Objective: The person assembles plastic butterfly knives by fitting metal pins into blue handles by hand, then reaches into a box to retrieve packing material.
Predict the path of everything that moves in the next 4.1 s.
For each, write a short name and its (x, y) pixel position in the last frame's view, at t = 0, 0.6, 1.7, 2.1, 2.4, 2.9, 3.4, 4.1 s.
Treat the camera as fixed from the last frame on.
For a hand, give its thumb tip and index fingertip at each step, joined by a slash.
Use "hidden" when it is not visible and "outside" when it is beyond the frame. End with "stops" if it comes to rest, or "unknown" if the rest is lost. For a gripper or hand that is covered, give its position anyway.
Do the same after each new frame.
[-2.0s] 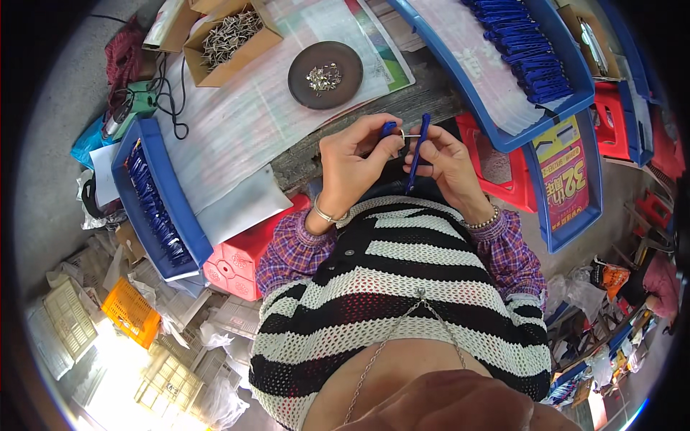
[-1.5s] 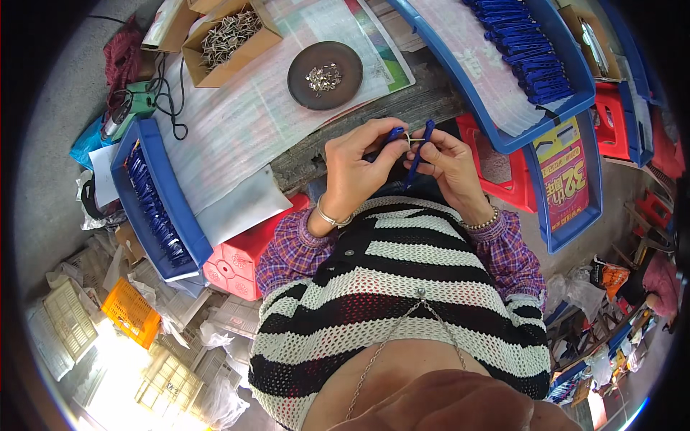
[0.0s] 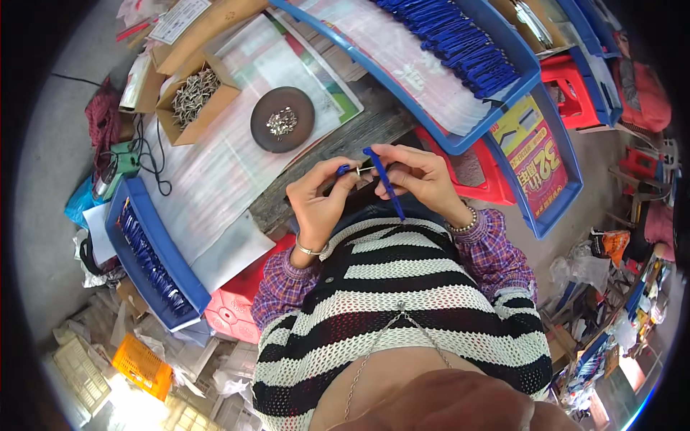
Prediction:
blue plastic handle: (340, 173) (343, 178) (336, 169) (339, 168) (343, 174) (341, 176) (348, 194) (325, 175)
blue plastic handle: (386, 183) (371, 142) (373, 154) (388, 185) (398, 170) (382, 146) (379, 157) (365, 177)
metal pin with wheel: (360, 170) (363, 176) (356, 165) (358, 164) (363, 171) (360, 177) (361, 176) (338, 161)
left hand: (351, 175)/(350, 161) (355, 181)/(353, 168) (349, 170)/(346, 158) (349, 169)/(346, 157) (357, 176)/(353, 165) (355, 182)/(350, 168) (356, 179)/(359, 167) (335, 164)/(336, 155)
right hand: (391, 173)/(374, 146) (385, 174)/(379, 172) (382, 174)/(370, 151) (385, 179)/(372, 153) (380, 177)/(375, 163) (376, 158)/(372, 162) (386, 141)/(374, 143) (377, 193)/(376, 186)

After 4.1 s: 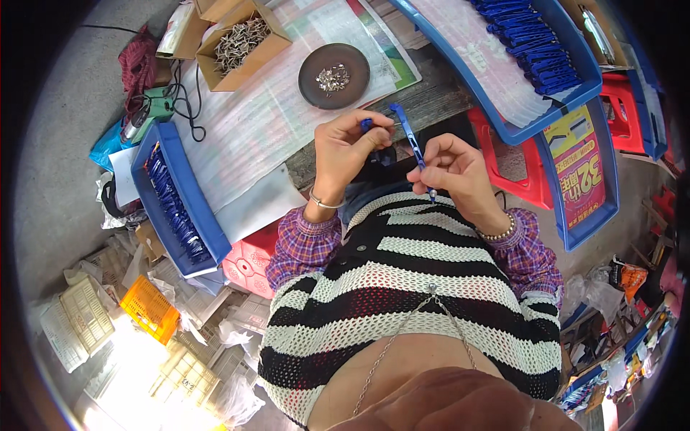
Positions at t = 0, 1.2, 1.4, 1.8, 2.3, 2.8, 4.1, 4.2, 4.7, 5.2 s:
blue plastic handle: (372, 140) (361, 142) (362, 155) (325, 171) (305, 187) (280, 198) (265, 206) (265, 207) (277, 197) (260, 208)
blue plastic handle: (415, 149) (399, 132) (386, 146) (342, 158) (312, 168) (280, 181) (257, 193) (258, 194) (270, 183) (252, 196)
metal pin with wheel: (388, 127) (378, 126) (373, 136) (328, 152) (302, 168) (270, 182) (252, 206) (253, 207) (263, 198) (247, 212)
left hand: (385, 130)/(386, 121) (370, 130)/(371, 114) (365, 147)/(364, 130) (315, 166)/(311, 151) (293, 185)/(286, 173) (261, 197)/(253, 185) (260, 218)/(252, 216) (259, 219)/(251, 218) (270, 208)/(263, 201) (256, 219)/(250, 219)
right hand: (425, 168)/(424, 160) (400, 164)/(393, 156) (389, 168)/(380, 162) (357, 175)/(352, 173) (330, 183)/(327, 183) (306, 199)/(305, 194) (290, 191)/(281, 187) (288, 191)/(281, 188) (295, 181)/(288, 178) (277, 190)/(272, 188)

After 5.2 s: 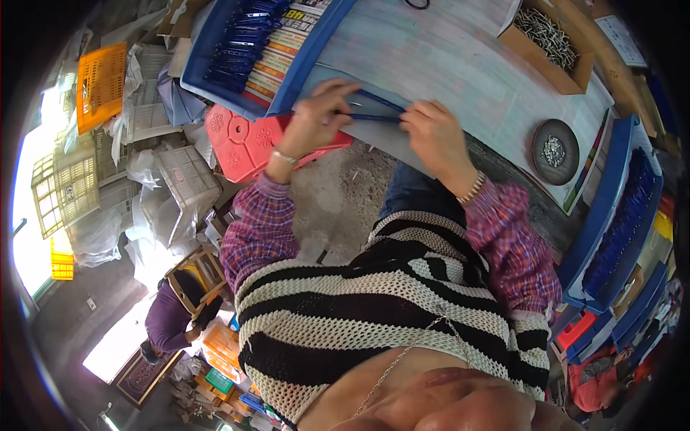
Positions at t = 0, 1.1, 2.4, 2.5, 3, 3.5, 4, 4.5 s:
blue plastic handle: (373, 117) (374, 118) (398, 122) (393, 121) (388, 120) (373, 114) (418, 136) (369, 116)
blue plastic handle: (381, 100) (378, 101) (406, 107) (402, 106) (397, 104) (379, 98) (428, 123) (376, 101)
metal pin with wheel: (355, 105) hidden (387, 107) (383, 105) (377, 106) (354, 99) (403, 119) (351, 105)
blue tray of handles with colorful paper lining: (265, 45) (265, 45) (252, 46) (246, 50) stops
left hand: (349, 118)/(348, 112) (347, 116)/(345, 113) (236, 105)/(244, 109) (235, 106)/(243, 109) (329, 113)/(325, 107) (344, 110)/(340, 104) (392, 132)/(391, 122) (339, 118)/(341, 110)
right hand: (412, 128)/(411, 122) (413, 125)/(413, 118) (436, 136)/(436, 129) (432, 138)/(432, 130) (426, 141)/(426, 132) (405, 128)/(405, 119) (455, 149)/(453, 143) (403, 128)/(405, 119)

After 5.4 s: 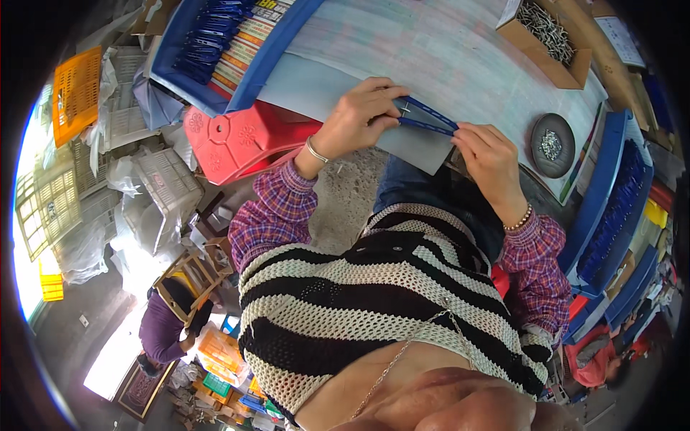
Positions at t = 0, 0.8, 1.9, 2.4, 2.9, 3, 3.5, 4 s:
blue plastic handle: (425, 125) (422, 123) (409, 116) (367, 103) (399, 110) (377, 102) (436, 123) (440, 124)
blue plastic handle: (431, 112) (426, 110) (413, 106) (370, 93) (403, 101) (379, 94) (439, 115) (442, 118)
metal pin with wheel: (404, 110) (401, 109) (389, 106) (344, 96) (378, 101) (354, 96) (416, 115) (418, 118)
left hand: (389, 118)/(390, 111) (385, 120)/(386, 113) (375, 112)/(377, 107) (338, 106)/(338, 99) (366, 107)/(368, 102) (348, 105)/(349, 99) (401, 117)/(404, 110) (405, 119)/(410, 113)
right hand: (455, 141)/(458, 132) (453, 137)/(454, 128) (441, 132)/(445, 124) (406, 117)/(407, 107) (436, 122)/(439, 114) (416, 116)/(417, 107) (468, 136)/(471, 130) (470, 137)/(472, 131)

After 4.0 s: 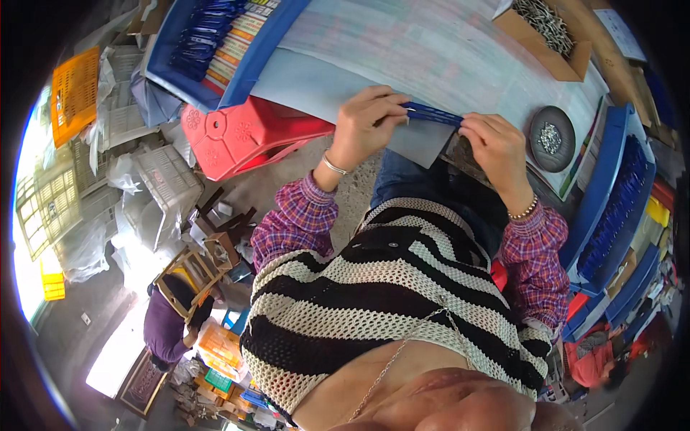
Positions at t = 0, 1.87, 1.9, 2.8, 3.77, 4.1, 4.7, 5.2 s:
blue plastic handle: (432, 117) (415, 119) (415, 119) (450, 135) (498, 174) (503, 175) (490, 185) (483, 170)
blue plastic handle: (434, 111) (419, 114) (420, 113) (458, 135) (504, 178) (508, 180) (496, 190) (488, 176)
metal pin with wheel: (410, 112) (397, 111) (398, 111) (451, 117) (509, 159) (515, 160) (504, 170) (507, 172)
left hand: (396, 113)/(401, 107) (387, 99)/(390, 86) (384, 101)/(388, 87) (455, 107)/(471, 97) (512, 172)/(513, 155) (518, 174)/(512, 167) (513, 178)/(498, 171) (502, 163)/(481, 159)
right hand: (463, 130)/(465, 124) (454, 141)/(458, 136) (453, 139)/(458, 134) (450, 165)/(451, 138) (488, 190)/(490, 171) (492, 191)/(494, 172) (484, 198)/(484, 183) (473, 193)/(477, 175)

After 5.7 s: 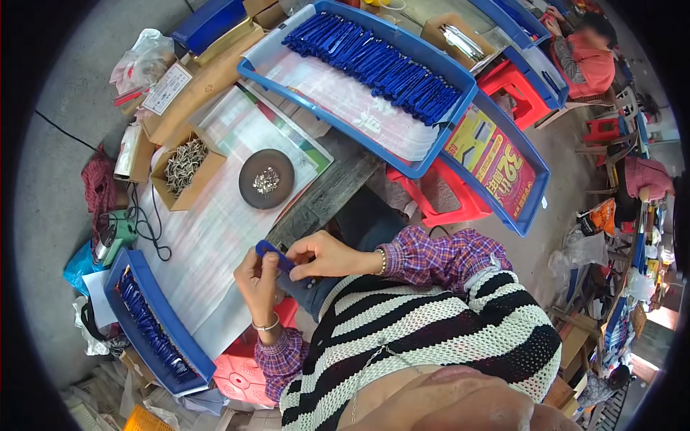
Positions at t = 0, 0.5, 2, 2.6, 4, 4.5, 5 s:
blue plastic handle: (280, 264) (297, 252) (292, 259) (292, 261) (287, 251) (287, 251) (291, 254)
blue plastic handle: (286, 259) (301, 247) (298, 254) (297, 255) (293, 246) stops
left hand: (274, 251)/(271, 257) (292, 244)/(286, 235) (292, 247)/(285, 247) (289, 244)/(284, 241) (287, 246)/(273, 232) (283, 239)/(278, 237) (287, 240)/(282, 237)
right hand: (293, 278)/(289, 268) (308, 265)/(300, 251) (301, 272)/(297, 260) (302, 271)/(297, 259) (305, 266)/(302, 260) stops

